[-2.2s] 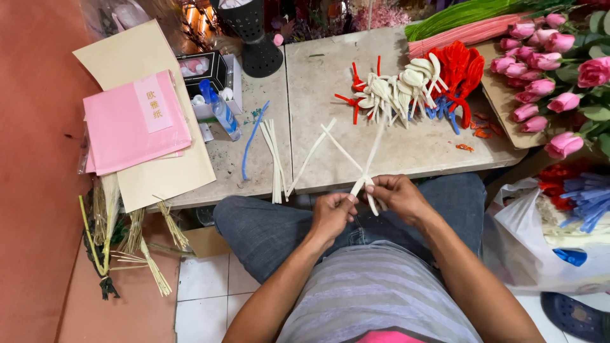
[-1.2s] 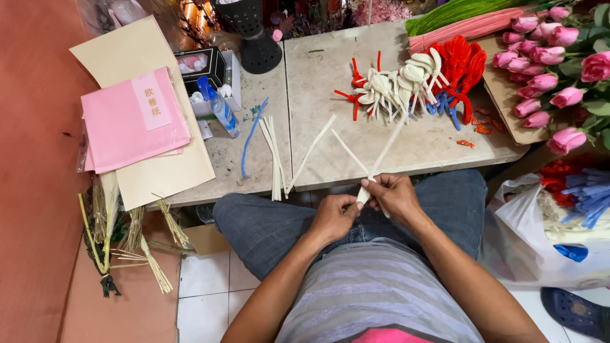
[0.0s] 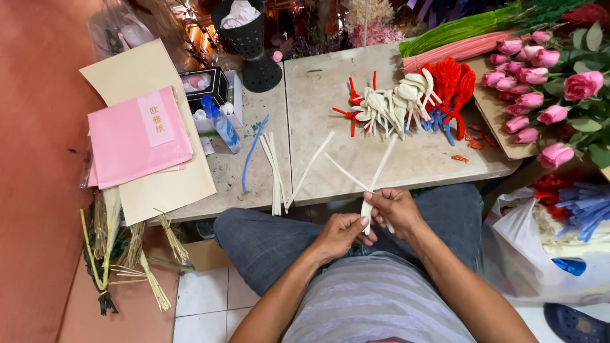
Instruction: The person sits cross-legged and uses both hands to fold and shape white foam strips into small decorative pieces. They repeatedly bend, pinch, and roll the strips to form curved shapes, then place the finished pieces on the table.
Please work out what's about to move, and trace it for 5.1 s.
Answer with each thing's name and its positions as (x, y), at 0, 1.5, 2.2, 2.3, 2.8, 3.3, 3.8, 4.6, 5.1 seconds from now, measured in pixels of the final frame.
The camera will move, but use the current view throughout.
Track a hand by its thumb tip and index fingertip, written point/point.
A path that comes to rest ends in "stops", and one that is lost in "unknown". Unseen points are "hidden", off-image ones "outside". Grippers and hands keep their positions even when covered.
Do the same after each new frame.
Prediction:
white pipe-cleaner petal piece: (368, 203) (358, 213) (357, 198) (359, 198) (361, 199) (363, 203) (361, 206) stops
left hand: (368, 217)/(373, 232) (360, 225)/(359, 223) (351, 213)/(355, 215) (352, 212)/(357, 214) (355, 214)/(358, 215) (361, 218)/(364, 221) (357, 209)/(359, 208) (358, 210)/(359, 209) (355, 210)/(359, 213)
right hand: (365, 194)/(369, 204) (356, 206)/(359, 214) (363, 201)/(359, 209) (365, 201)/(362, 200) (367, 209)/(365, 209) (365, 211)/(365, 211) (367, 216)/(365, 216) (370, 213)/(370, 214) (365, 219)/(361, 221)

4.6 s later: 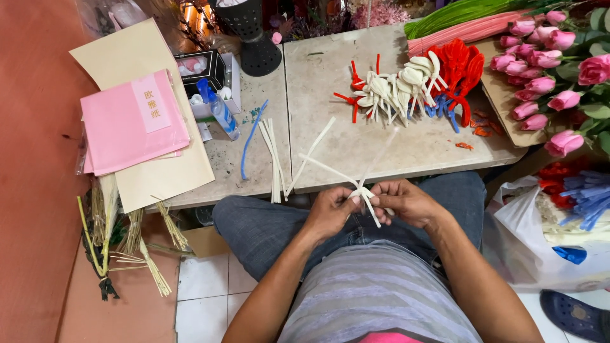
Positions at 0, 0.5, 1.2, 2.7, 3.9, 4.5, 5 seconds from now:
left hand: (360, 198)/(361, 198) (357, 198)/(360, 202) (358, 201)/(357, 201) (363, 207)/(365, 211) (355, 203)/(359, 210) (353, 210)/(356, 217) (355, 206)/(359, 212)
right hand: (371, 202)/(372, 203) (367, 207)/(363, 209) (367, 210)/(369, 210) (364, 191)/(366, 191) (375, 188)/(373, 192) (368, 204)/(367, 203) (369, 192)/(365, 189)

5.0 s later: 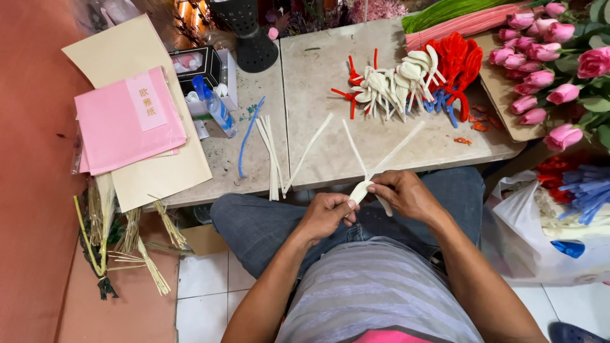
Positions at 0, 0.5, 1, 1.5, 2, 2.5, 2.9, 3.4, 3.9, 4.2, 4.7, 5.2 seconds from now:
white pipe-cleaner petal piece: (360, 191) (362, 186) (361, 185) (360, 187) (366, 188) (361, 181) (364, 181) (358, 169) (357, 159) (358, 158) (355, 158) (348, 159)
left hand: (354, 202)/(358, 209) (360, 197)/(363, 201) (361, 199)/(362, 201) (362, 201)/(363, 209) (361, 195)/(366, 212) (354, 193)/(357, 206) (360, 193)/(365, 207) (356, 181)/(364, 191) (359, 170)/(366, 182) (358, 168)/(366, 181) (356, 168)/(362, 182) (354, 170)/(362, 177)
right hand: (368, 188)/(364, 185) (367, 183)/(366, 183) (364, 180)/(364, 180) (362, 182)/(362, 183) (367, 171)/(366, 187) (373, 168)/(371, 164) (374, 168)/(371, 167) (367, 173)/(365, 167) (366, 173)/(365, 164) (367, 174)/(370, 166) (363, 175)/(366, 171) (356, 177)/(356, 170)

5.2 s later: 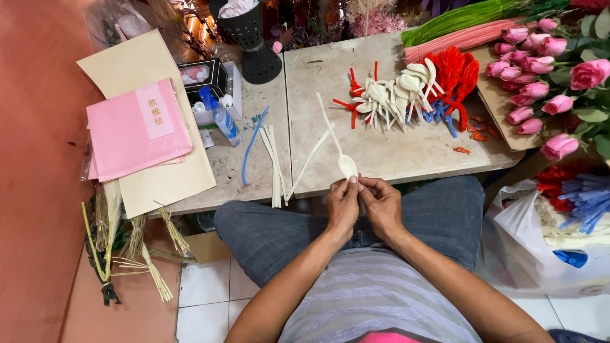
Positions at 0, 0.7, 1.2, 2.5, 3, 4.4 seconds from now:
white pipe-cleaner petal piece: (348, 168) (349, 171) (353, 175) (353, 186) stops
left hand: (354, 178)/(362, 185) (361, 176)/(369, 176) (363, 183)/(371, 188) (334, 168)/(337, 167) (341, 181)/(339, 178) (354, 188)/(348, 187)
right hand: (356, 185)/(356, 178) (360, 186)/(354, 195) (360, 191)/(363, 201) (364, 197)/(364, 208) (364, 191)/(361, 202) (360, 193)/(359, 205)

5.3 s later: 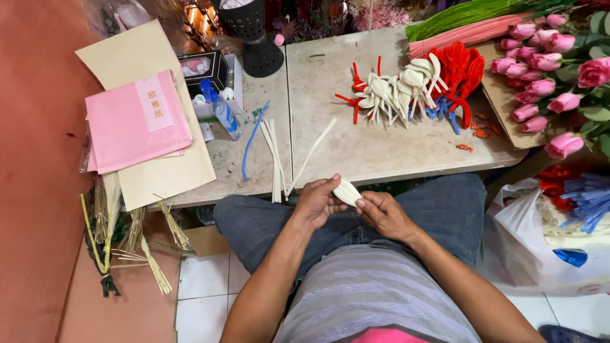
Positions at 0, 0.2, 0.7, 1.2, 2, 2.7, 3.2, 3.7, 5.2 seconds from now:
white pipe-cleaner petal piece: (347, 192) (346, 194) (348, 191) (349, 188) (348, 193) (356, 198) (362, 202) (346, 189) (346, 189)
left hand: (341, 175)/(342, 184) (341, 178)/(342, 189) (339, 174)/(339, 186) (329, 168)/(335, 179) (338, 177)/(339, 189) (359, 212)/(359, 205) (359, 204)/(357, 207) (344, 195)/(346, 191) (347, 189)/(347, 185)
right hand: (358, 198)/(360, 215) (356, 197)/(358, 214) (360, 196)/(362, 212) (361, 195)/(362, 211) (361, 195)/(364, 212) (359, 204)/(365, 219) (362, 203)/(371, 217) (383, 189)/(380, 186) (353, 193)/(350, 192)

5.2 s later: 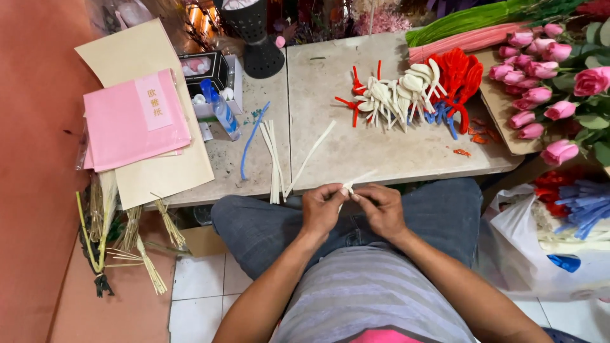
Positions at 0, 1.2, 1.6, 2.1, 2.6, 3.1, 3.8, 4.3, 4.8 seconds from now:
white pipe-cleaner petal piece: (345, 191) (351, 203) (354, 214) (357, 186) (363, 195) (375, 206) (364, 179) (358, 201) (357, 202)
left hand: (346, 191)/(347, 188) (355, 207)/(357, 203) (351, 213)/(356, 211) (367, 198)/(366, 195) (356, 211)/(360, 206) (370, 225)/(371, 221) (357, 215)/(358, 212) (355, 185)/(351, 201) (353, 184)/(351, 196)
right hand: (352, 195)/(350, 194) (359, 203)/(354, 195) (357, 211)/(355, 216) (363, 200)/(361, 199) (364, 204)/(362, 200) (374, 186)/(372, 200) (370, 192)/(365, 198) (360, 202)/(362, 218) (357, 210)/(361, 220)

